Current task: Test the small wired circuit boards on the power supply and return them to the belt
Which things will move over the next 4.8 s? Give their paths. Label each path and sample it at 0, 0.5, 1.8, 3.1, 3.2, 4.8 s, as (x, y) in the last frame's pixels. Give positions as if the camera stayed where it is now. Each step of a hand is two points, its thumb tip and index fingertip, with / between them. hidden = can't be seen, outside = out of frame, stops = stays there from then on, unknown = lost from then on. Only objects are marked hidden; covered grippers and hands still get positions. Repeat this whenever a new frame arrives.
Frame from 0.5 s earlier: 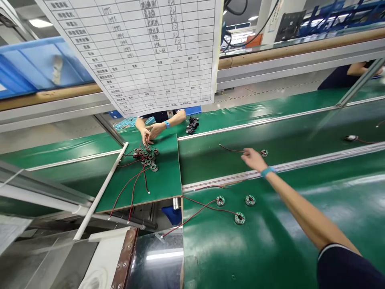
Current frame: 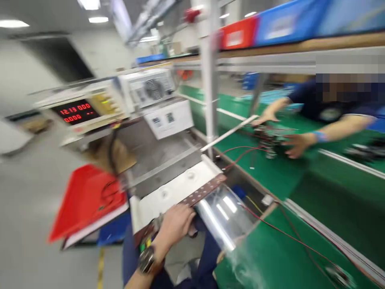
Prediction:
small round circuit board with red-black wire: outside (209, 211) (150, 196) (156, 196) (156, 195) (281, 144)
left hand: (187, 208)/(187, 212) (174, 234)/(195, 213) (140, 210)/(146, 212) (164, 205)/(164, 209) (164, 205)/(164, 209) unknown

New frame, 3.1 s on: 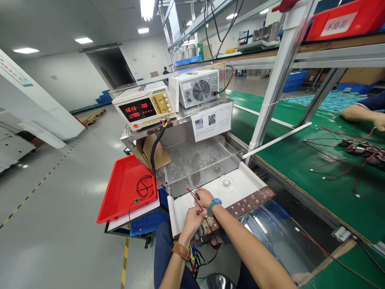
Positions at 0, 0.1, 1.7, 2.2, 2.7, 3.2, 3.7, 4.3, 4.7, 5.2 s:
small round circuit board with red-black wire: (197, 197) (196, 196) (367, 161) (367, 161) (367, 161) hidden hidden hidden hidden hidden
small round circuit board with red-black wire: outside outside outside outside outside (213, 195) (196, 196) stops
right hand: (197, 200)/(195, 196) (197, 200)/(195, 196) (382, 190)/(381, 180) outside outside (213, 198)/(208, 190) (195, 199)/(196, 196) stops

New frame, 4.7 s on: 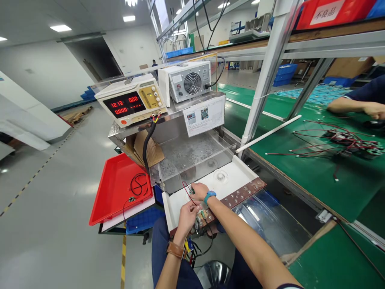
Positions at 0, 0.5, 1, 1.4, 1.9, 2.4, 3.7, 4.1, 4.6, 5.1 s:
small round circuit board with red-black wire: (192, 190) (192, 190) (192, 190) (191, 190) (191, 190) (190, 192) (335, 151) (358, 154) (358, 154) hidden
small round circuit board with red-black wire: hidden hidden hidden hidden hidden hidden hidden hidden outside (220, 198)
right hand: (191, 195)/(192, 189) (191, 195)/(192, 189) (190, 195)/(192, 189) (190, 196)/(192, 188) (190, 196)/(192, 189) (190, 196)/(191, 189) (317, 150)/(326, 154) (384, 183)/outside outside (211, 188)/(213, 188)

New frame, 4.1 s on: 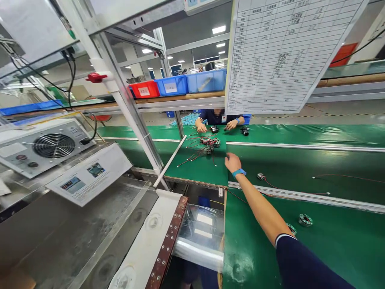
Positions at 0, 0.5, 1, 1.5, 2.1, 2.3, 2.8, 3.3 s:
small round circuit board with red-black wire: (261, 177) (238, 177) (125, 273) outside outside outside outside outside
right hand: (227, 159)/(228, 155) (234, 174)/(233, 177) (133, 263)/(137, 259) outside/(117, 287) outside outside stops

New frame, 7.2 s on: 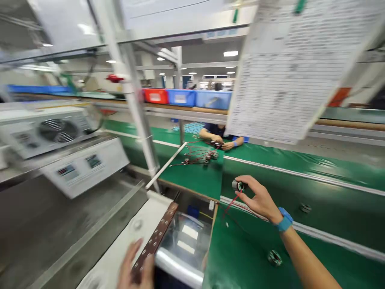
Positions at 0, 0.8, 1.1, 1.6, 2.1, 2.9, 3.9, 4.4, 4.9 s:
small round circuit board with red-black wire: (238, 186) outside outside outside outside outside (206, 168) stops
small round circuit board with red-black wire: (306, 209) (306, 209) (306, 209) (306, 209) (306, 209) (306, 209) (306, 209) (239, 181) outside
left hand: (158, 254)/(147, 238) outside outside outside outside outside unknown
right hand: (239, 192)/(235, 181) outside outside outside outside outside (221, 171)/(222, 166) (238, 181)/(240, 177) outside

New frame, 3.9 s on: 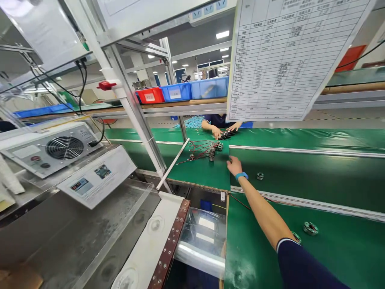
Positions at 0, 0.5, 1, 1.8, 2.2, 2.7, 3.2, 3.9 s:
small round circuit board with red-black wire: (260, 176) (251, 166) outside outside outside outside stops
right hand: (228, 161)/(229, 156) (247, 169)/(249, 164) outside outside stops

